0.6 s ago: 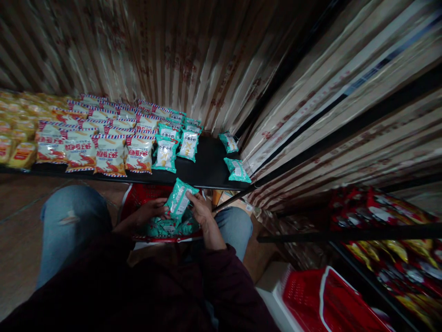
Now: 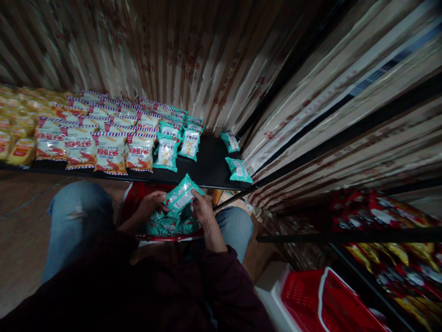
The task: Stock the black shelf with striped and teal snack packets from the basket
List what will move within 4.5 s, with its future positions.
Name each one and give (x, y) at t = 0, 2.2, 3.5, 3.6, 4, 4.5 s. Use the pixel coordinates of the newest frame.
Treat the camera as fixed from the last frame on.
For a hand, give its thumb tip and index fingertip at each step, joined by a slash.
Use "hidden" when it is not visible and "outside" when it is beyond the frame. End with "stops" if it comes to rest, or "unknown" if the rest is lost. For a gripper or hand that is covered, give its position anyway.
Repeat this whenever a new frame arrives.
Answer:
teal snack packet: (182, 196) (173, 211) (183, 189) (184, 187) (185, 178) (190, 167)
left hand: (167, 196)/(167, 197) (170, 198)/(172, 198) (182, 177)/(181, 179) (183, 175)/(181, 176) (184, 168)/(183, 167) (184, 175)/(182, 160)
right hand: (192, 190)/(193, 190) (176, 201)/(178, 199) (193, 182)/(188, 184) (193, 181)/(188, 183) (193, 179)/(193, 174) (196, 170)/(197, 165)

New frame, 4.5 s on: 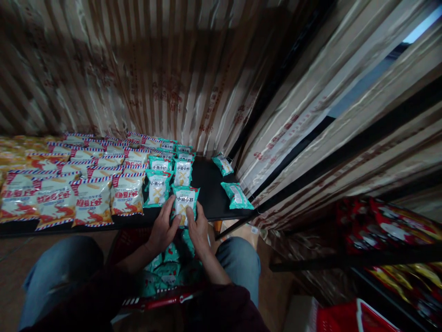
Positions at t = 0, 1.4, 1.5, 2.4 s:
teal snack packet: (184, 205) (184, 186) stops
left hand: (178, 215)/(174, 197) (178, 213)/(184, 198) stops
right hand: (190, 208)/(191, 200) (188, 188)/(191, 182) (188, 188)/(191, 182) (184, 185)/(193, 178)

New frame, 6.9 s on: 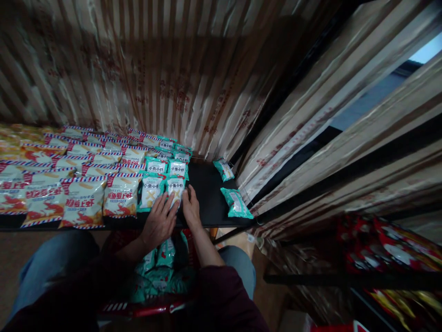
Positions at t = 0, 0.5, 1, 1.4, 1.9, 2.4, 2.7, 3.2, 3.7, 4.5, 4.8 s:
left hand: (174, 216)/(180, 201) (172, 214)/(182, 199) (173, 214)/(178, 198) (173, 214)/(177, 199) (172, 214)/(177, 198) (171, 240)/(184, 227) (166, 233)/(175, 221) (163, 216)/(163, 199) (160, 206)/(163, 191) stops
right hand: (186, 190)/(188, 184) (182, 192)/(190, 183) (186, 189)/(192, 181) (182, 189)/(187, 182) (181, 191)/(189, 184) (183, 215)/(185, 204) (180, 206)/(190, 195) (180, 201)/(191, 189) (180, 196)/(188, 184) (175, 191)/(184, 181) (175, 191)/(187, 182)

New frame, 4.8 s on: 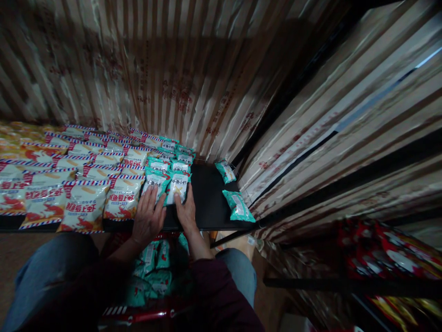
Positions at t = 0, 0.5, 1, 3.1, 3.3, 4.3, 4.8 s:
teal snack packet: hidden hidden hidden hidden hidden (157, 262) (154, 273)
left hand: (164, 209)/(167, 193) (177, 207)/(181, 192) (177, 199)/(181, 185) unknown
right hand: (177, 194)/(189, 184) (198, 181)/(197, 177) (196, 170)/(189, 166) unknown

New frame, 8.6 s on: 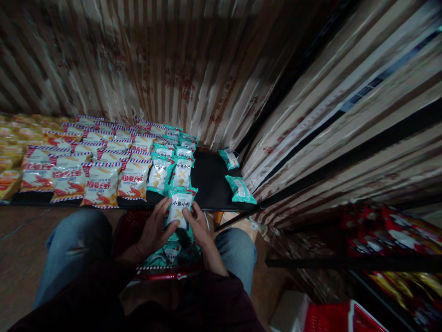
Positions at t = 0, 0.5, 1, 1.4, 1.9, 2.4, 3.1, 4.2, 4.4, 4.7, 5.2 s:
teal snack packet: (180, 208) (183, 190) (182, 185) (182, 184) (181, 184) (181, 183) (181, 183) (182, 181) stops
left hand: (174, 221)/(171, 200) (178, 203)/(176, 185) (178, 199)/(177, 182) (178, 200)/(178, 184) (178, 201)/(177, 184) (178, 201)/(176, 184) (178, 201)/(176, 183) (177, 199)/(179, 184) stops
right hand: (184, 210)/(183, 202) (189, 192)/(187, 184) (187, 187)/(188, 177) (186, 185)/(196, 175) (185, 183)/(191, 172) (184, 182)/(190, 171) (184, 185)/(197, 176) (182, 187)/(194, 174) (182, 186)/(193, 174) stops

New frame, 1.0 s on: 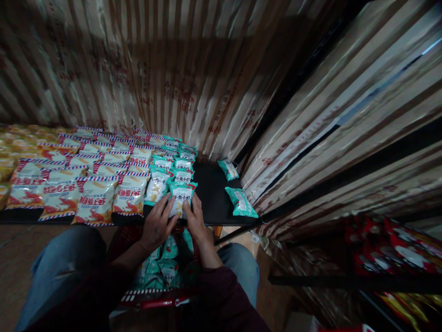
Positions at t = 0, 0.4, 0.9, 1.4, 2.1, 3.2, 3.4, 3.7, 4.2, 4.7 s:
right hand: (186, 201)/(187, 190) (185, 200)/(195, 188) (184, 197)/(190, 185) (183, 196)/(190, 184) (183, 199)/(196, 189) stops

